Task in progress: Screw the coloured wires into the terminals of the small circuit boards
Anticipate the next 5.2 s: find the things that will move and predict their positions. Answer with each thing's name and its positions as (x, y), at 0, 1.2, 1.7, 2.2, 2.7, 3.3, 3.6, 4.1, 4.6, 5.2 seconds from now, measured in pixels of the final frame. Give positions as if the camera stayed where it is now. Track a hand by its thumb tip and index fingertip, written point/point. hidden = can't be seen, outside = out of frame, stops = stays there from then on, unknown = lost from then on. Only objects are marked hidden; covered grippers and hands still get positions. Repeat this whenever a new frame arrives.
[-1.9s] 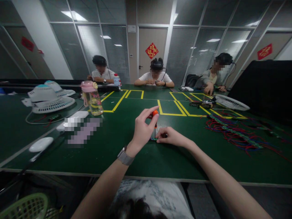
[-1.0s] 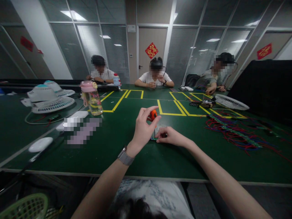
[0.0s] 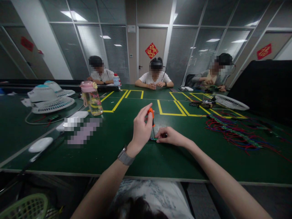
orange-handled screwdriver: (152, 119) (150, 119) (126, 112) (143, 137) (143, 137) (142, 137) (142, 137) (143, 137) (143, 137) (139, 128)
small circuit board with red and blue wires: (154, 139) (153, 140) (152, 139) (154, 139) (154, 139) (154, 139) (154, 139) (155, 139) (155, 139) (160, 129)
left hand: (152, 113)/(154, 104) (152, 114)/(148, 103) (134, 108)/(131, 103) (151, 139)/(150, 139) (151, 140)/(151, 140) (151, 140)/(151, 140) (151, 140)/(150, 140) (151, 140)/(150, 139) (151, 140)/(151, 140) (152, 125)/(149, 122)
right hand: (156, 142)/(156, 140) (159, 142)/(153, 142) (158, 141)/(155, 143) (157, 140)/(157, 143) (157, 140)/(155, 142) (156, 140)/(156, 142) (157, 140)/(156, 143) (157, 140)/(155, 143) (157, 139)/(155, 142) (161, 131)/(161, 132)

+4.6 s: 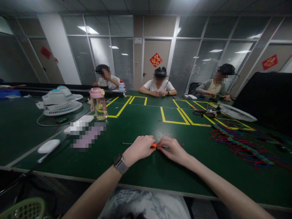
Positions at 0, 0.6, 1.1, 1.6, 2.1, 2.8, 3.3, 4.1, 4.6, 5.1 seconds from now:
orange-handled screwdriver: (146, 145) (142, 135) (135, 129) (137, 130) (139, 129) (139, 130) stops
small circuit board with red and blue wires: (157, 147) (163, 137) (159, 142) (159, 149) (235, 161) (249, 162) (252, 162) (249, 167) (246, 167) (243, 166)
left hand: (154, 148)/(153, 148) (155, 133)/(152, 130) (142, 122)/(142, 125) (144, 124)/(144, 126) (147, 125)/(147, 126) (147, 125)/(147, 127) (147, 125)/(148, 127) stops
right hand: (159, 147)/(158, 151) (164, 139)/(164, 141) (159, 143)/(159, 144) (163, 149)/(162, 152) (239, 165)/(237, 164) (258, 166)/(254, 165) (259, 164)/(254, 165) (258, 174)/(256, 172) (254, 173)/(253, 172) (251, 174)/(250, 172)

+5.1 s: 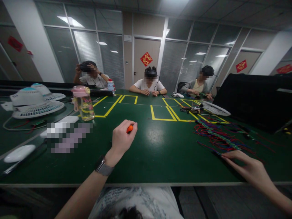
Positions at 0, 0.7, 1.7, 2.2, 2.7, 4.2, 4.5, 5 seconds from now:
small circuit board with red and blue wires: (219, 154) (216, 154) (218, 154) (237, 166) hidden (243, 150) stops
right hand: (224, 160)/(223, 158) (223, 160)/(221, 158) (220, 155)/(219, 155) (239, 167)/(236, 167) unknown

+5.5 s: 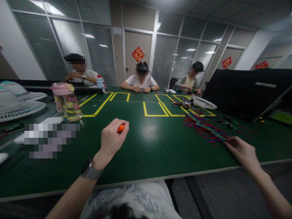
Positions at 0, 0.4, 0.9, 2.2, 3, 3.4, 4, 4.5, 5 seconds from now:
orange-handled screwdriver: (120, 130) (121, 129) (122, 131) (122, 132) (123, 132) (123, 132) (125, 133) (126, 116) (133, 124)
small circuit board with red and blue wires: hidden hidden hidden hidden (169, 113) (168, 113) (153, 122) (137, 146) (136, 146)
left hand: (127, 124)/(127, 126) (128, 125)/(128, 127) (129, 126)/(128, 128) (130, 126)/(129, 128) (130, 127)/(129, 129) (130, 127)/(130, 129) (132, 127)/(131, 130) (134, 105)/(136, 118) (135, 108)/(135, 120)
right hand: (225, 143)/(228, 142) (234, 125)/(233, 124) (191, 113)/(188, 113) unknown

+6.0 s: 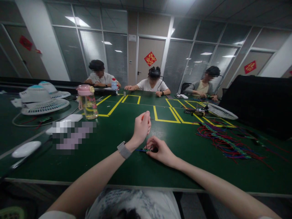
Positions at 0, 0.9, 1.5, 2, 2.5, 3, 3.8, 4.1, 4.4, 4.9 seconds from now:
left hand: (150, 111)/(148, 122) (157, 124)/(157, 120) (154, 121)/(159, 117) (150, 119)/(159, 117) (152, 120)/(157, 118) (154, 123)/(155, 120) (152, 120)/(156, 115) (149, 117)/(154, 116) (154, 121)/(155, 118) (155, 124)/(157, 120)
right hand: (148, 153)/(147, 146) (149, 153)/(143, 148) (149, 154)/(145, 151) (150, 154)/(146, 151) stops

